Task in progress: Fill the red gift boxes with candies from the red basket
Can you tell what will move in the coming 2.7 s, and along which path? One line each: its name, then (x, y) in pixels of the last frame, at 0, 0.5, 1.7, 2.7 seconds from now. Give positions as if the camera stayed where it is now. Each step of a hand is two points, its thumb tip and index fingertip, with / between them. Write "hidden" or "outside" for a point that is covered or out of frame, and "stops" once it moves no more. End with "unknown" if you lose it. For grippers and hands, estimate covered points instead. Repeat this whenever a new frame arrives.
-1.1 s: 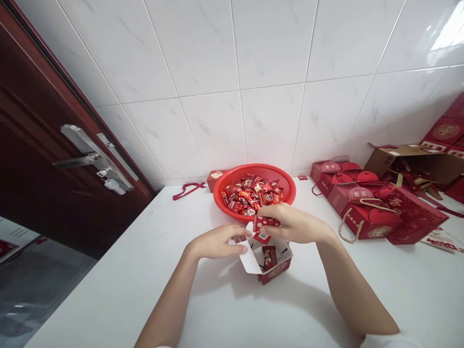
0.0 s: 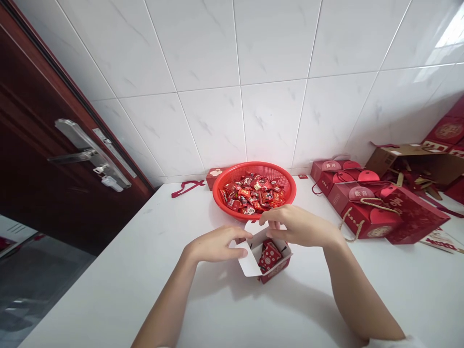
left hand: (248, 252)/(256, 242) (259, 276)/(258, 265) (284, 258)/(281, 244) (277, 249)/(280, 239)
right hand: (272, 232)/(261, 231) (282, 246)/(274, 242) (282, 246)/(276, 232) (276, 257)/(273, 253)

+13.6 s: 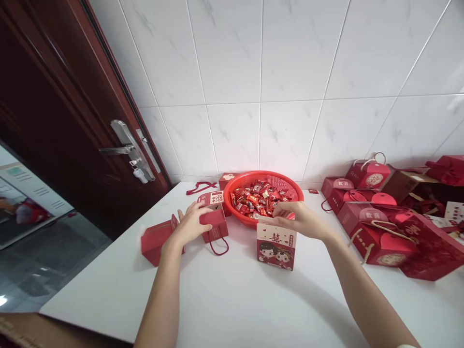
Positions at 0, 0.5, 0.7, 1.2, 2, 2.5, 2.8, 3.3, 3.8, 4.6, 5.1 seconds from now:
red and cream gift box with cartoon couple: (276, 246) (278, 245) (276, 245) (274, 249) (273, 257) (272, 253) (269, 253) (272, 249) (265, 254) stops
red gift box with white label and open flaps: (160, 242) (168, 236) (171, 233) (181, 219) stops
red gift box with white label and red cord handle: (215, 223) (211, 206) stops
right hand: (275, 218)/(276, 222) (280, 229)/(283, 227) (280, 225)/(283, 229) (275, 224)/(287, 230) (278, 227)/(276, 231) (278, 231)/(277, 241) (282, 234)/(287, 242) (289, 239)/(285, 236) (281, 200)/(280, 202) (278, 200)/(273, 195) (272, 211)/(268, 207)

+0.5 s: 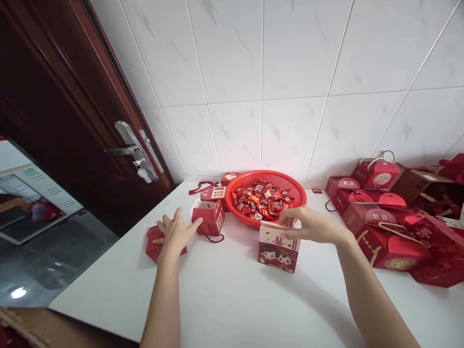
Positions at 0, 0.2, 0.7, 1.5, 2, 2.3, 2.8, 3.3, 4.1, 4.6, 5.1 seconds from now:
red and cream gift box with cartoon couple: (279, 247) (278, 247) (275, 251) (274, 260) (273, 255) (270, 255) (274, 251) (266, 256) stops
red gift box with white label and open flaps: (170, 235) (173, 234) (182, 219) stops
right hand: (281, 231)/(284, 229) (281, 226)/(285, 231) (276, 226)/(289, 232) (279, 229)/(277, 233) (280, 233)/(279, 243) (283, 236)/(289, 244) (291, 241)/(287, 238) (283, 201)/(282, 203) (281, 201)/(275, 195) (274, 212)/(271, 207) (275, 190)/(275, 192)

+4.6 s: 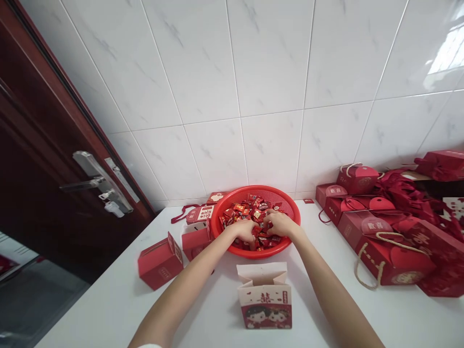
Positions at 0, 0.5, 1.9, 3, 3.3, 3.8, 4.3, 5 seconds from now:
handful of assorted wrapped candies: hidden (267, 210) (275, 205) (273, 205) (273, 206) (272, 206) (268, 208) (278, 203)
left hand: (250, 249)/(259, 233) (257, 219)/(253, 205) (259, 225)/(268, 218) (257, 213)/(259, 201) (254, 210)/(257, 200) (257, 206)/(259, 202) (266, 217)/(271, 216) (261, 234)/(268, 224)
right hand: (269, 234)/(265, 229) (267, 210)/(267, 211) (272, 203)/(273, 201) (270, 204)/(272, 204) (269, 205)/(271, 203) (268, 205)/(272, 205) (266, 206)/(272, 207) (271, 199)/(276, 201)

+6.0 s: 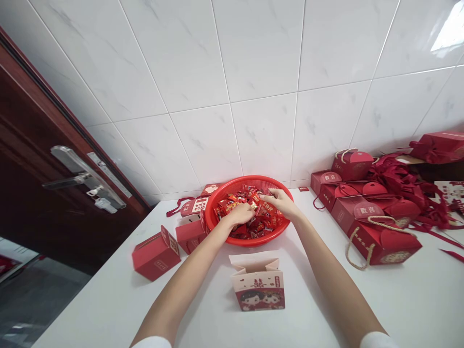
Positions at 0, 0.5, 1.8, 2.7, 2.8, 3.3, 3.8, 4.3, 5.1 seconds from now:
handful of assorted wrapped candies: (267, 197) (268, 195) (265, 193) (257, 195) (257, 196) (264, 190) stops
left hand: (251, 215)/(250, 221) (238, 210)/(243, 210) (261, 215)/(260, 190) (256, 201)/(253, 186) (256, 201)/(255, 186) (227, 204)/(238, 201) (241, 208)/(233, 203) (229, 209)/(235, 207) (236, 223)/(244, 216)
right hand: (258, 195)/(271, 201) (261, 189)/(268, 199) (264, 194)/(262, 192) (258, 200)/(256, 201) (257, 201)/(255, 202) (262, 189)/(258, 188) stops

